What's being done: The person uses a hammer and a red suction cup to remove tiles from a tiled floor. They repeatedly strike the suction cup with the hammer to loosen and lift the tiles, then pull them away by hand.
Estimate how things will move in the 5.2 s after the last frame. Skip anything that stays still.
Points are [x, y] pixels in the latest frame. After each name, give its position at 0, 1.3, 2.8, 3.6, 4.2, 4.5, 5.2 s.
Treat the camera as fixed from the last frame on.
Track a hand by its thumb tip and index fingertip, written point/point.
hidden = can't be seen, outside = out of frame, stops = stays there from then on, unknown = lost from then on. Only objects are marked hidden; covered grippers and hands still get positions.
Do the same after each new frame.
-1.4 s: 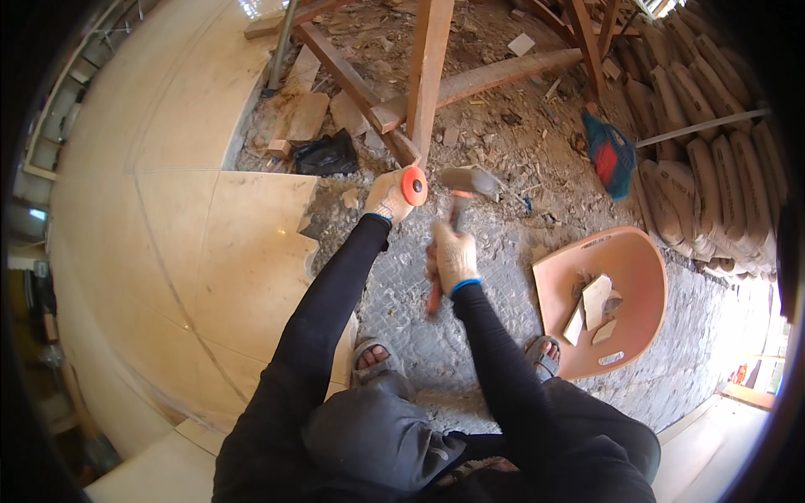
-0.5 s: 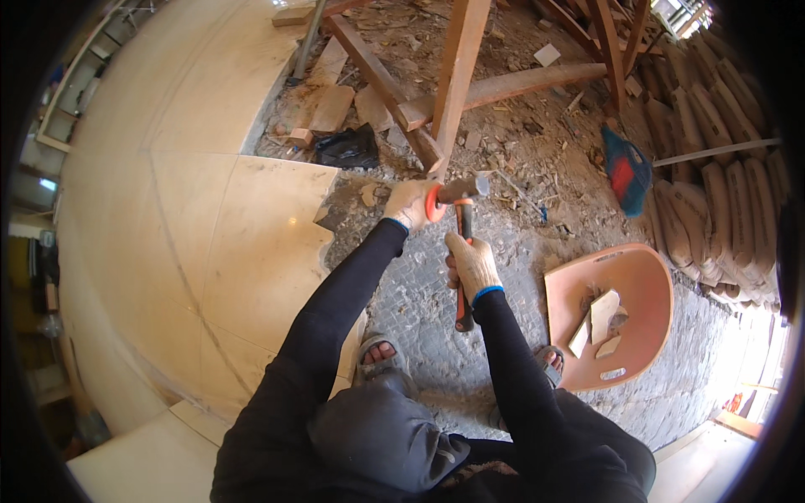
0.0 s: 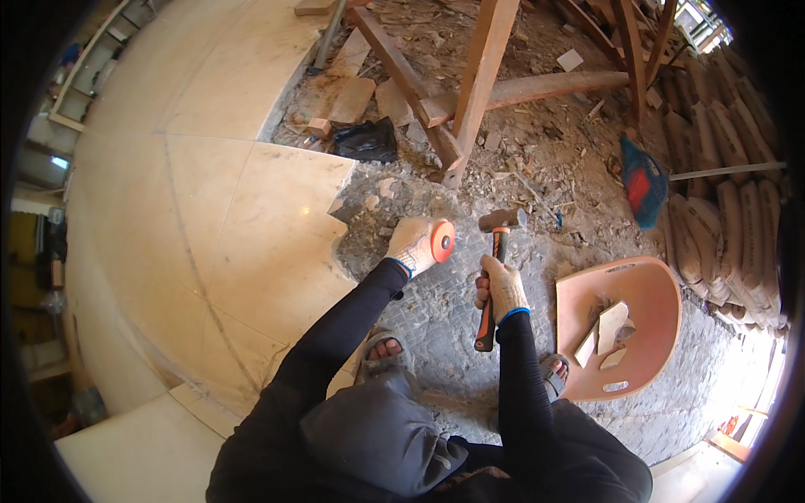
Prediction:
hammer with orange and black handle: [497, 262] [480, 279] [479, 279] [480, 289] [483, 283] stops
chisel with red grip and round guard: [436, 241] [422, 258] [422, 258] [422, 258] [435, 267] [423, 247] [405, 214]
left hand: [445, 241]/[441, 232] [375, 204]/[367, 198] [365, 193]/[356, 194] [460, 284]/[466, 246] [438, 268]/[440, 254] [428, 252]/[429, 234] [412, 214]/[406, 208]
right hand: [482, 258]/[485, 270] [470, 270]/[468, 282] [468, 270]/[468, 283] [473, 274]/[471, 289] [474, 267]/[471, 284] [474, 267]/[472, 285] [476, 268]/[476, 281]

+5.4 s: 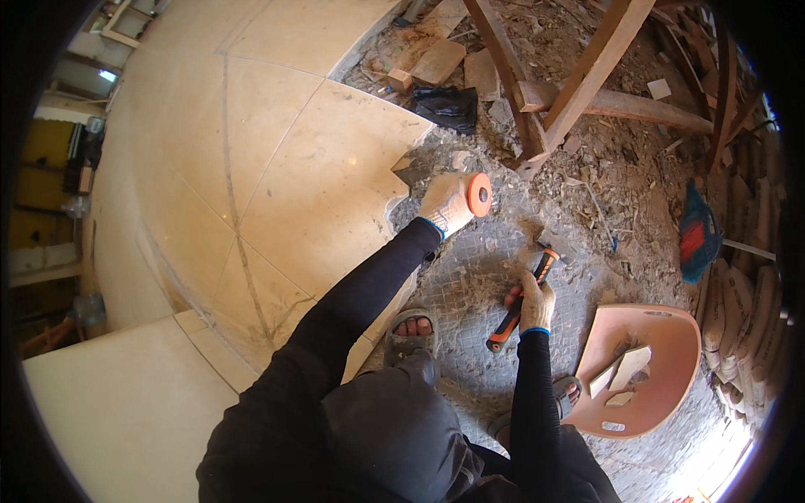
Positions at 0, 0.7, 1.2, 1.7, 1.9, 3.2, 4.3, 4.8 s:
hammer with orange and black handle: [532, 282] [553, 269] [541, 254] [569, 256] [518, 255] [495, 266] stops
chisel with red grip and round guard: [473, 195] [472, 192] [468, 191] [465, 195] [464, 193] [448, 204] [435, 209] [435, 209]
broken beige tile shard: hidden hidden hidden hidden hidden [386, 187] [388, 184] [528, 262]
left hand: [481, 196]/[476, 190] [480, 192]/[474, 185] [476, 189]/[473, 184] [472, 196]/[471, 187] [473, 197]/[471, 186] [449, 207]/[449, 190] [373, 190]/[367, 183] [485, 242]/[484, 210]
right hand: [525, 270]/[521, 279] [548, 259]/[546, 263] [522, 255]/[525, 258] [553, 245]/[553, 249] [496, 252]/[500, 258] [476, 264]/[479, 269] [492, 272]/[509, 272] [518, 275]/[520, 271]

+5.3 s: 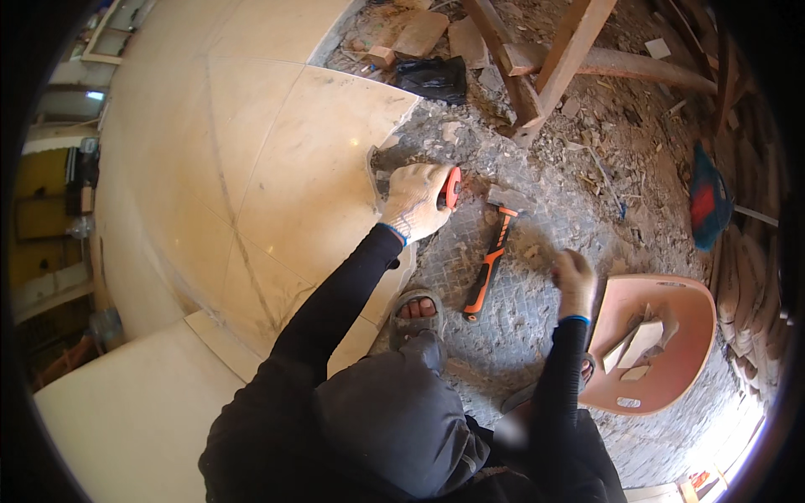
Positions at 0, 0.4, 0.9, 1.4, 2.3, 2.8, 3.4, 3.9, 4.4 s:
hammer with orange and black handle: [496, 249] [497, 247] [498, 243] [517, 239] [501, 205] [567, 156] [527, 211] [558, 192] [591, 175]
chisel with red grip and round guard: [441, 189] [425, 174] [383, 174] [435, 186] [449, 185] [439, 189] [419, 185] [442, 198] [435, 193]
left hand: [451, 208]/[448, 167] [432, 180]/[428, 157] [404, 173]/[404, 169] [449, 195]/[444, 183] [463, 191]/[457, 178] [455, 197]/[448, 187] [443, 191]/[432, 185] [461, 194]/[450, 188] [449, 193]/[439, 185]
right hand: [558, 255]/[557, 256] [476, 253]/[502, 257] [490, 232]/[483, 241] [496, 236]/[495, 247] [480, 219]/[493, 236] [538, 163]/[539, 186] [498, 222]/[505, 235] [523, 203]/[523, 217] [559, 182]/[560, 195]

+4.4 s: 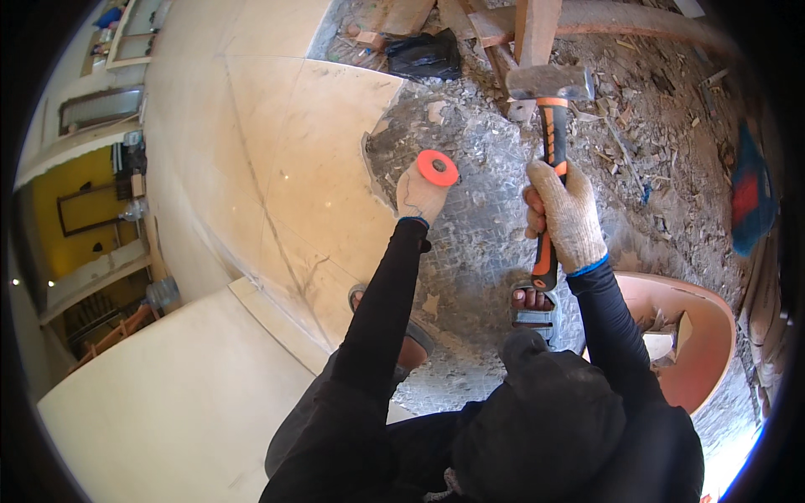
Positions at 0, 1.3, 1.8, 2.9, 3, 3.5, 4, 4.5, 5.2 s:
hammer with orange and black handle: [553, 163] [539, 244] [539, 242] [540, 242] [540, 242] [540, 241] [539, 242] stops
right hand: [530, 167]/[536, 181] [527, 246]/[533, 259] [527, 247]/[534, 260] [526, 247]/[532, 259] [526, 247]/[532, 259] [527, 247]/[531, 262] [527, 249]/[532, 258] [527, 248]/[532, 260] [520, 246]/[521, 264]

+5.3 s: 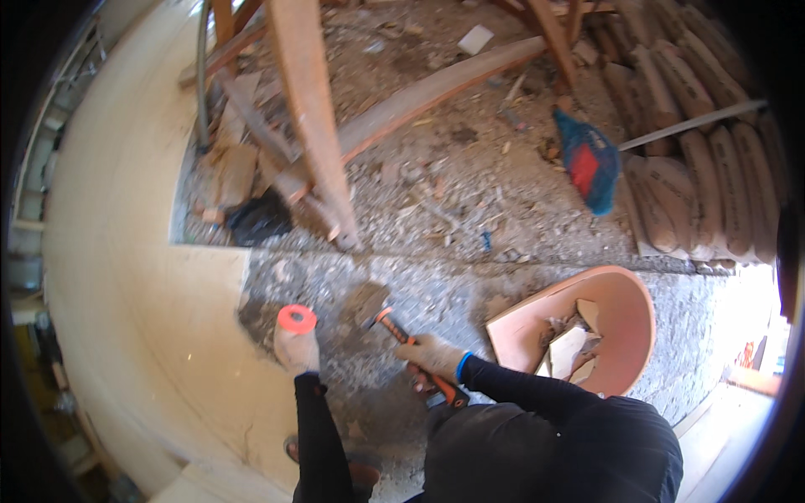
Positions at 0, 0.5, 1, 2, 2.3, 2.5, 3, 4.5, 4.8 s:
hammer with orange and black handle: [407, 343] [395, 341] [420, 368] stops
left hand: [307, 315]/[297, 316] [290, 319]/[270, 315] [372, 302]/[340, 279] [391, 304]/[370, 280] [385, 300]/[369, 283] [406, 303]/[395, 289] [432, 314]/[431, 303] [429, 309]/[432, 304] [431, 302]/[431, 300]
right hand: [394, 350]/[405, 362] [394, 376]/[405, 358] [408, 315]/[398, 305] [411, 311]/[405, 317] [406, 354]/[422, 336] [403, 371]/[413, 356] [414, 351]/[413, 345] [442, 313]/[441, 310] [438, 313]/[437, 310]

